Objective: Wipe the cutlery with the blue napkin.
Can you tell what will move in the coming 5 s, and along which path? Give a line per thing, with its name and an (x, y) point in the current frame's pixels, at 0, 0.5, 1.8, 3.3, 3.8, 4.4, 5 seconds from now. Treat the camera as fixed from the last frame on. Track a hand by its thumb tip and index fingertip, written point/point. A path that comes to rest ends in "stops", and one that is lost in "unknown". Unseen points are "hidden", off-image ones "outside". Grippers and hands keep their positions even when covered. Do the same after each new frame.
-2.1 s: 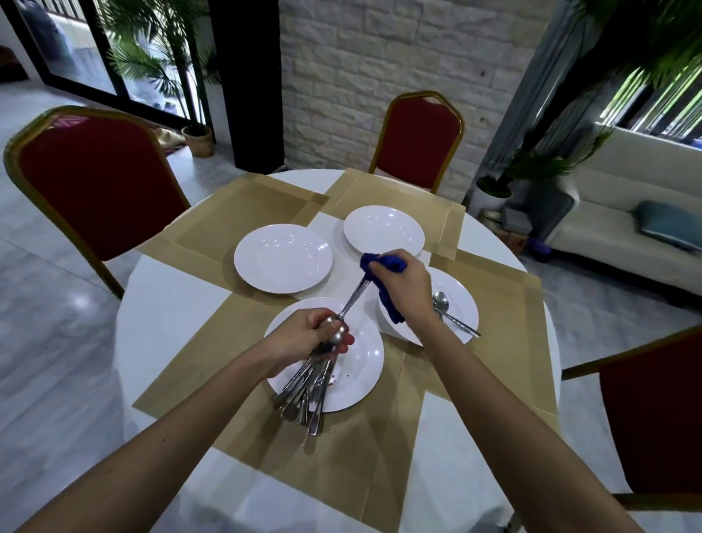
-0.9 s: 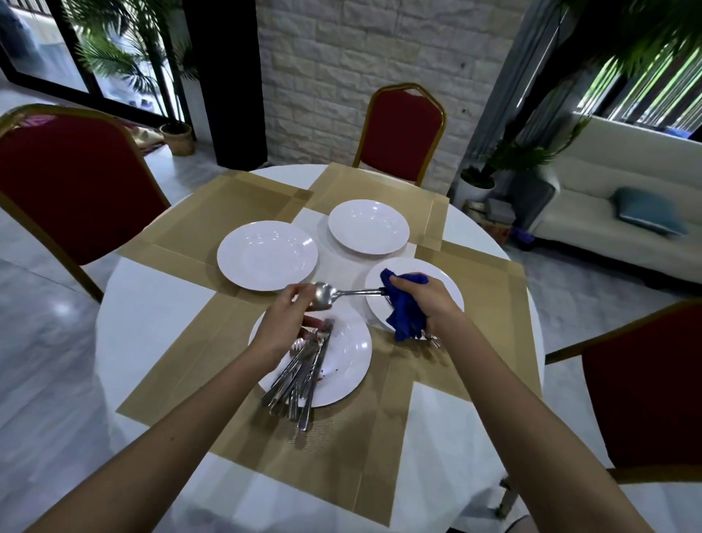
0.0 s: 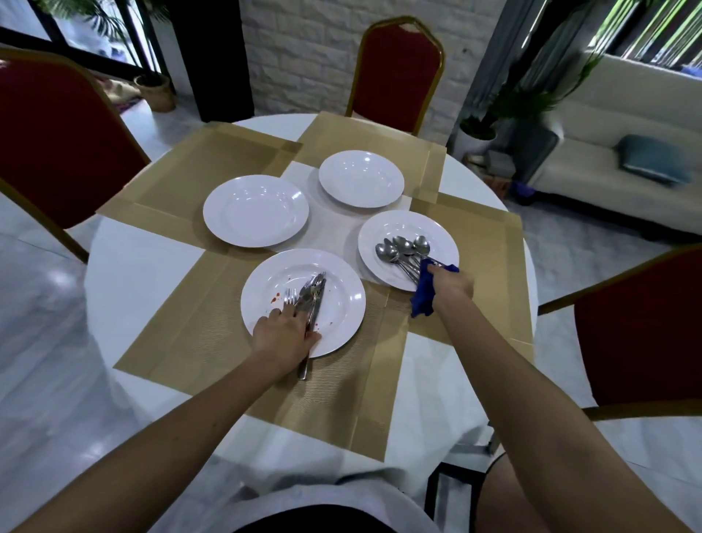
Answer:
blue napkin: (426, 287) (392, 282) (383, 245) (374, 226) (374, 231) (428, 265) (427, 287)
metal fork: hidden (307, 291) (331, 227) (339, 246) (342, 252) (402, 236) (413, 255)
left hand: (317, 327)/(302, 313) (297, 307)/(291, 312) (301, 232)/(319, 237) (322, 266)/(317, 257) (325, 264)/(343, 283) (287, 298)/(285, 278) (279, 316)/(272, 322)
right hand: (426, 266)/(441, 272) (387, 250)/(393, 259) (376, 223)/(384, 222) (369, 205)/(368, 202) (362, 211)/(365, 207) (428, 239)/(442, 250) (433, 266)/(444, 269)

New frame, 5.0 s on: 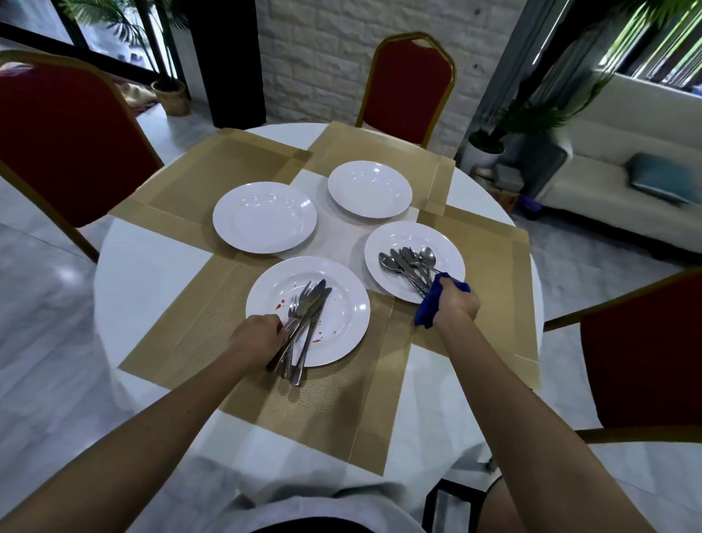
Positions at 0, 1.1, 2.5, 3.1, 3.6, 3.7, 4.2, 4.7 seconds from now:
blue napkin: (432, 300) (367, 240) (383, 256) (366, 262) (349, 281) (340, 283) (329, 297) (346, 294)
metal table knife: (294, 319) (336, 271) (335, 269) (320, 268) (298, 278) (295, 270) (303, 257) (326, 256)
left hand: (283, 323)/(276, 328) (315, 282)/(320, 297) (321, 280)/(316, 289) (324, 286)/(327, 280) (294, 256)/(302, 266) (293, 252)/(302, 260) (309, 249)/(310, 266) (333, 255)/(334, 273)
right hand: (438, 279)/(449, 282) (359, 233)/(362, 229) (379, 230)/(382, 234) (370, 238)/(371, 236) (347, 272)/(346, 264) (330, 274)/(333, 269) (302, 308)/(316, 301) (321, 299)/(337, 296)

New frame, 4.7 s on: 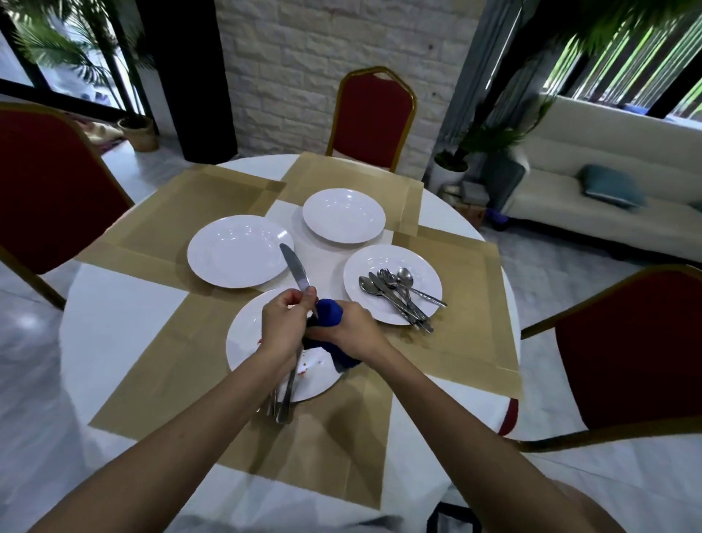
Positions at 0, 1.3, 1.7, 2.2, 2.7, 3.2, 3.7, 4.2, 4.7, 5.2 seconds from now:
blue napkin: (328, 324) (406, 306) (404, 309) (348, 306) (322, 316) (329, 286) (364, 273) (328, 286) (362, 292) (310, 334)
metal table knife: (305, 290) (386, 298) (388, 300) (383, 306) stops
metal table knife: hidden hidden hidden (283, 344) (280, 337) (299, 328) (306, 323) (301, 321) (303, 308) (232, 312)
left hand: (312, 286)/(315, 304) (275, 363)/(275, 350) (265, 369)/(270, 356) (272, 364)/(268, 358) (273, 344)/(270, 355) (289, 332)/(284, 341) (297, 335)/(292, 338) (293, 320)/(298, 348) (281, 314)/(288, 325) (250, 307)/(265, 303)
right hand: (303, 331)/(319, 327) (410, 325)/(416, 308) (400, 328)/(412, 308) (340, 315)/(352, 303) (319, 313)/(322, 309) (323, 284)/(330, 284) (359, 270)/(366, 270) (312, 291)/(322, 278) (355, 280)/(364, 274) (293, 316)/(298, 321)

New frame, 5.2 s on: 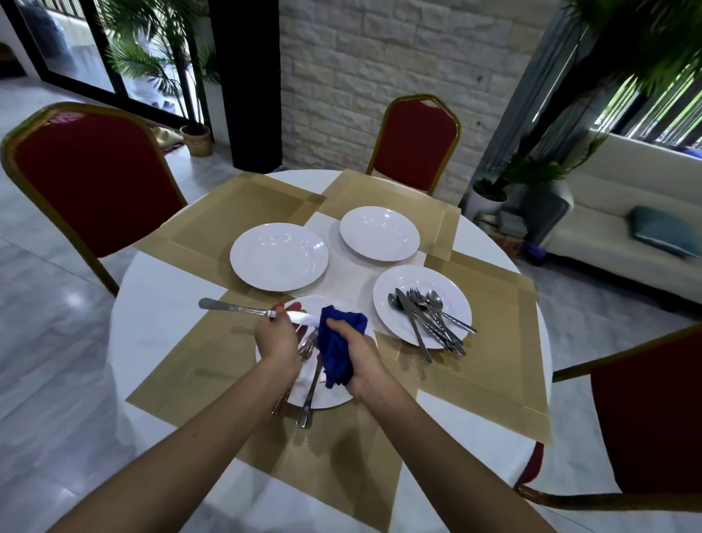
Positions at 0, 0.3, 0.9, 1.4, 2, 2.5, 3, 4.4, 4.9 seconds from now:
blue napkin: (337, 344) (358, 330) (340, 299) (353, 294) (414, 314) (461, 351) (451, 339) (346, 317) (391, 304)
metal table knife: (267, 313) (300, 330) (336, 308) (334, 313) (370, 322) (443, 320) (431, 311) hidden hidden
metal table knife: (315, 380) (315, 380) (315, 380) (315, 380) (315, 380) (315, 380) (322, 368) (336, 319) (334, 317)
left hand: (284, 311)/(298, 308) (301, 331)/(318, 344) (321, 317)/(329, 341) (324, 323)/(323, 342) (338, 324)/(338, 315) (304, 349)/(300, 350) (316, 375)/(312, 364) (327, 328)/(333, 353) (325, 319)/(332, 326)
right hand: (324, 324)/(327, 330) (349, 313)/(356, 311) (328, 304)/(336, 290) (338, 299)/(351, 288) (400, 305)/(410, 299) (463, 338)/(473, 348) (453, 326)/(463, 331) (333, 323)/(336, 308) (382, 292)/(392, 289)

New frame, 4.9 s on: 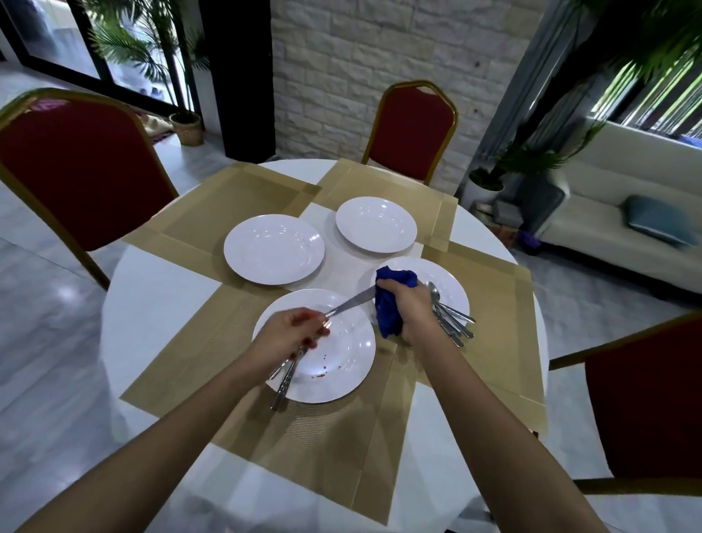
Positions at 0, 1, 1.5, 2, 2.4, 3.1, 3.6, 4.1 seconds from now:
blue napkin: (389, 298) (337, 283) (365, 265) (369, 267) (356, 281) (458, 350) (439, 349) (360, 314)
metal table knife: (332, 313) (330, 291) (339, 293) (339, 292) (337, 295) (435, 312) (433, 309) hidden
metal fork: hidden hidden hidden hidden hidden (301, 344) (292, 342) (327, 327)
left hand: (322, 314)/(329, 321) (312, 301)/(324, 315) (312, 305)/(324, 322) (327, 308)/(318, 320) (322, 306)/(326, 332) (291, 345)/(288, 334) (279, 344)/(273, 346) (322, 328)/(319, 342)
right hand: (380, 285)/(390, 282) (323, 280)/(321, 267) (350, 260)/(355, 256) (362, 257)/(368, 255) (340, 281)/(345, 270) (467, 341)/(470, 340) (444, 329)/(451, 340) (345, 308)/(352, 304)

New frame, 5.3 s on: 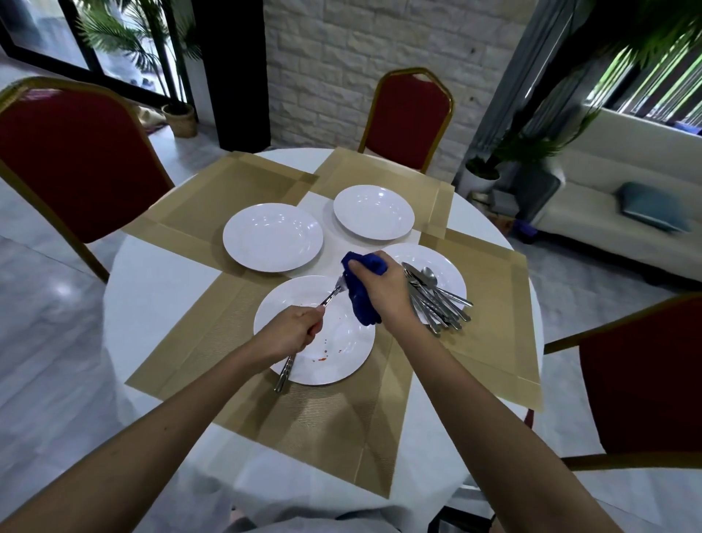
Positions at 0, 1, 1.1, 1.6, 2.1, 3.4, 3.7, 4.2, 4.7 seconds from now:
blue napkin: (361, 284) (364, 298) (360, 291) (348, 288) (379, 262) (440, 310) (419, 289) (348, 273) (360, 254)
metal fork: (324, 303) (318, 273) (336, 286) (339, 290) (346, 275) hidden hidden hidden hidden
metal fork: (288, 365) (288, 365) (288, 365) (288, 365) (288, 365) (305, 331) (315, 302) (342, 282) (340, 272)
left hand: (323, 305)/(313, 331) (310, 288)/(322, 293) (324, 295)/(332, 307) (322, 296)/(328, 314) (326, 289)/(321, 294) (293, 344)/(290, 339) (307, 309)/(316, 317) (326, 294)/(341, 310) (322, 287)/(334, 305)
right hand: (349, 265)/(358, 268) (357, 275)/(363, 275) (352, 271)/(355, 269) (338, 288)/(341, 277) (373, 242)/(381, 242) (445, 293)/(457, 299) (415, 272)/(421, 273) (336, 273)/(341, 264) (348, 252)/(355, 247)

